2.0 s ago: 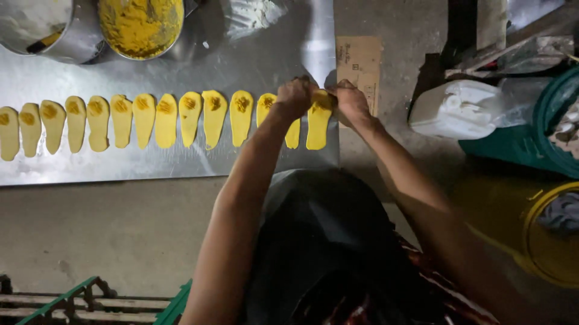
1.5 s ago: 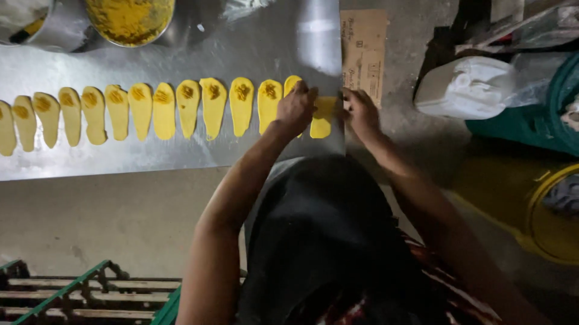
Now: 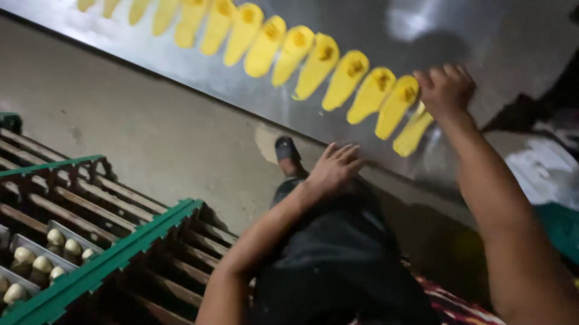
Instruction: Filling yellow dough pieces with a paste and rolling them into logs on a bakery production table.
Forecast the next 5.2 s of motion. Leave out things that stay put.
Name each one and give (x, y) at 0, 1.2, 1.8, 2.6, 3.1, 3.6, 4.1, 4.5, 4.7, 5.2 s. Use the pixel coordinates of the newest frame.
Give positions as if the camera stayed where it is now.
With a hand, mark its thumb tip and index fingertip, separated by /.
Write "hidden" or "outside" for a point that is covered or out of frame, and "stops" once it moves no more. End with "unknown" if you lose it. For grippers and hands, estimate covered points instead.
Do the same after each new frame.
yellow filled dough piece: (413, 131) (422, 137) (397, 140) (447, 149) (434, 141) stops
yellow filled dough piece: (397, 107) (397, 107) (397, 107) (397, 107) (397, 107) (419, 120) (415, 121) (422, 118) (411, 118) (414, 128)
left hand: (349, 176)/(361, 161) (292, 160)/(292, 149) (285, 157)/(288, 147) (295, 157)/(297, 148) (370, 131)/(371, 129) (411, 115)/(418, 114) (412, 104)/(410, 99) (410, 135)/(415, 123) (397, 158)/(406, 144) (342, 158)/(354, 146)
right hand: (420, 71)/(435, 85) (434, 89)/(441, 105) (379, 145)/(412, 125) (440, 154)/(450, 150) (461, 123)/(478, 113) (440, 127)/(442, 120) (441, 113)/(445, 110) (448, 115)/(446, 111) (424, 76)/(430, 73) (422, 67)/(438, 82)

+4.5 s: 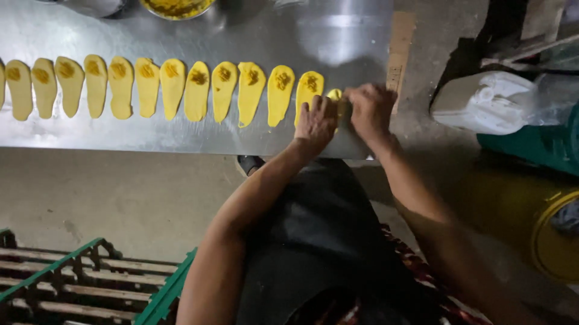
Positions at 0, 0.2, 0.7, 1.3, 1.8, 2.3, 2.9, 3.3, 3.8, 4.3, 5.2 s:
yellow filled dough piece: (336, 101) (327, 104) (328, 111) (320, 110) (297, 125) (292, 96) (396, 113) (405, 92) (430, 86) stops
yellow filled dough piece: (308, 90) (308, 90) (308, 90) (308, 90) (308, 90) (308, 90) (308, 90) (308, 90) (357, 113) (361, 112) (354, 103)
left hand: (333, 119)/(334, 107) (333, 144)/(337, 128) (275, 164)/(281, 150) (243, 162)/(244, 150) (236, 150)/(236, 137) (236, 163)/(237, 153) (251, 148)/(252, 139) (289, 139)/(291, 131) (360, 89)/(362, 86) (347, 111)/(352, 106) (348, 118)/(358, 105)
right hand: (350, 92)/(346, 89) (318, 65)/(322, 60) (313, 58)/(335, 65) (317, 54)/(329, 65) (293, 138)/(314, 109) (298, 101)/(324, 73) (389, 118)/(407, 114) (397, 96)/(426, 78) (388, 91)/(385, 85) (385, 121)/(389, 116) (378, 103)/(373, 98)

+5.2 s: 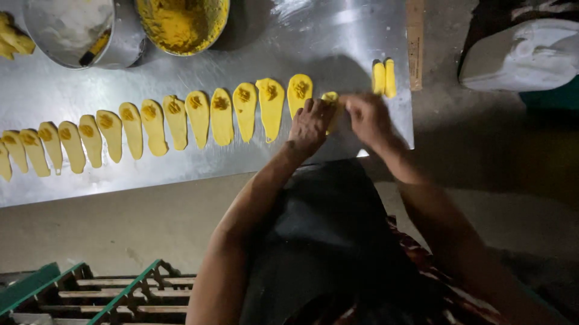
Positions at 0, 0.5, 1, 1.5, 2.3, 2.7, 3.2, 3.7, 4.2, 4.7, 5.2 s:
yellow filled dough piece: (331, 107) (334, 115) (337, 112) (340, 108) (365, 78) (378, 134) (428, 83) (435, 73) stops
yellow filled dough piece: (299, 94) (299, 94) (299, 94) (299, 94) (299, 94) (299, 94) (299, 94) (365, 115) (367, 106) (347, 97) (342, 108)
left hand: (325, 123)/(333, 108) (327, 163)/(336, 146) (283, 168)/(283, 149) (276, 165)/(276, 154) (275, 173)/(279, 168) (275, 157)/(275, 148) (307, 140)/(307, 132) (348, 96)/(361, 87) (353, 99)/(351, 96) (347, 121)/(349, 106) (341, 163)/(348, 150)
right hand: (348, 103)/(343, 99) (309, 61)/(318, 61) (308, 57)/(321, 62) (322, 57)/(336, 63) (358, 47)/(390, 15) (390, 127)/(399, 108) (413, 93)/(444, 66) (378, 97)/(381, 94) (389, 92)/(386, 85) (364, 89)/(361, 81) (311, 54)/(327, 53)

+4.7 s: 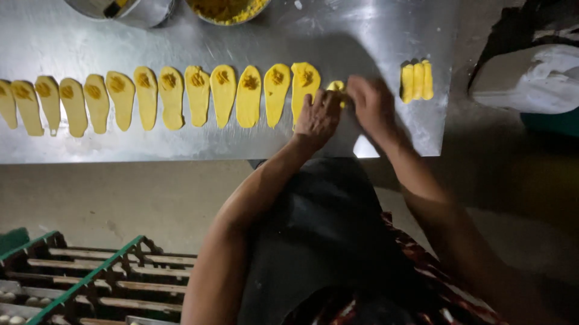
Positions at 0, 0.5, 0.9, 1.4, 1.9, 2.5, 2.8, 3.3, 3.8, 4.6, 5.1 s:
yellow filled dough piece: (337, 93) (333, 103) (337, 106) (332, 105) (354, 113) (331, 121) (416, 85) (442, 93) stops
yellow filled dough piece: (304, 87) (304, 87) (304, 87) (304, 87) (304, 87) (304, 87) (304, 87) (339, 104) (353, 109) (337, 106) (328, 110)
left hand: (335, 117)/(338, 102) (324, 158)/(333, 146) (258, 159)/(261, 146) (244, 168)/(244, 158) (246, 161)/(243, 153) (241, 156)/(240, 146) (268, 141)/(268, 133) (327, 75)/(334, 70) (338, 99)/(342, 93) (327, 137)/(335, 115) (306, 163)/(318, 143)
right hand: (354, 87)/(352, 79) (307, 45)/(323, 46) (324, 44)/(336, 53) (326, 43)/(333, 39) (334, 131)/(357, 104) (336, 127)/(344, 108) (414, 98)/(427, 91) (347, 85)/(354, 75) (367, 96)/(366, 84) (346, 73)/(345, 69) (325, 47)/(331, 44)

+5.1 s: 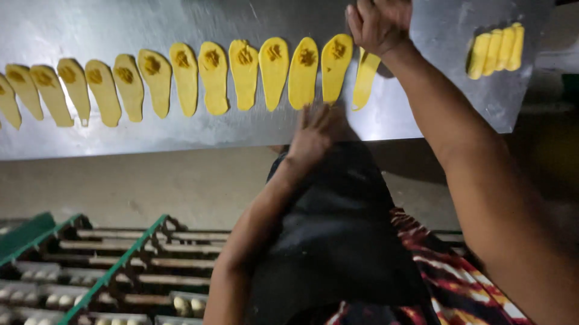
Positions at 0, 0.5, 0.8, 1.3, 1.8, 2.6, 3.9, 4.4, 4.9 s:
yellow filled dough piece: (365, 79) (373, 82) (375, 83) (378, 89) (421, 77) (512, 53) stops
yellow filled dough piece: (336, 68) (336, 68) (336, 68) (336, 68) (336, 68) (336, 68) (380, 75) (377, 52) (377, 72)
left hand: (330, 142)/(342, 120) (284, 147)/(283, 138) (275, 149)/(276, 143) (274, 147)/(274, 140) (273, 156)/(274, 149) (300, 112)/(299, 106) (368, 71)/(371, 57) (375, 70)/(377, 58) (373, 107)/(379, 87)
right hand: (355, 11)/(361, 8) (360, 15)/(373, 26) (371, 19)/(380, 23) (369, 100)/(390, 71) (391, 54)/(431, 20) (378, 94)/(377, 88) (397, 64)/(390, 52) (380, 77)/(377, 66) (391, 55)/(388, 56)

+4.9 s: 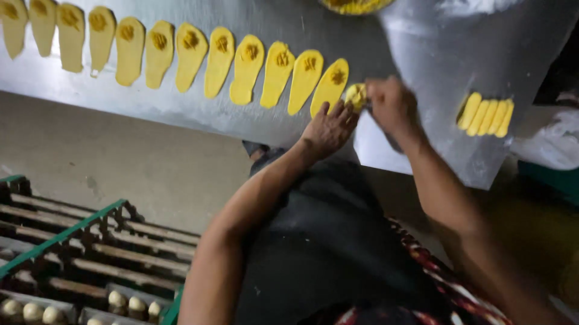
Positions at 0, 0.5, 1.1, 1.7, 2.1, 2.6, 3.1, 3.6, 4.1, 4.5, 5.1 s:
yellow filled dough piece: (356, 97) (331, 99) (338, 113) (350, 123) (359, 130) (369, 139) (563, 132) stops
yellow filled dough piece: (329, 87) (329, 87) (329, 87) (329, 87) (329, 87) (329, 87) (329, 87) (396, 114) (392, 117) (382, 114) (368, 95)
left hand: (345, 128)/(354, 111) (323, 152)/(336, 136) (244, 162)/(243, 139) (241, 155)/(242, 141) (238, 162)/(240, 146) (258, 148)/(257, 135) (331, 121)/(334, 113) (387, 88)/(390, 86) (375, 103)/(379, 96) (369, 108)/(367, 98) (360, 100)/(365, 97)
right hand: (371, 86)/(368, 86) (329, 32)/(345, 29) (349, 54)/(359, 66) (344, 86)/(368, 61) (361, 72)/(399, 47) (369, 146)/(376, 141) (438, 111)/(446, 101) (414, 100)/(412, 96) (406, 121)/(410, 98) (396, 107)/(396, 97) (376, 112)/(372, 98)

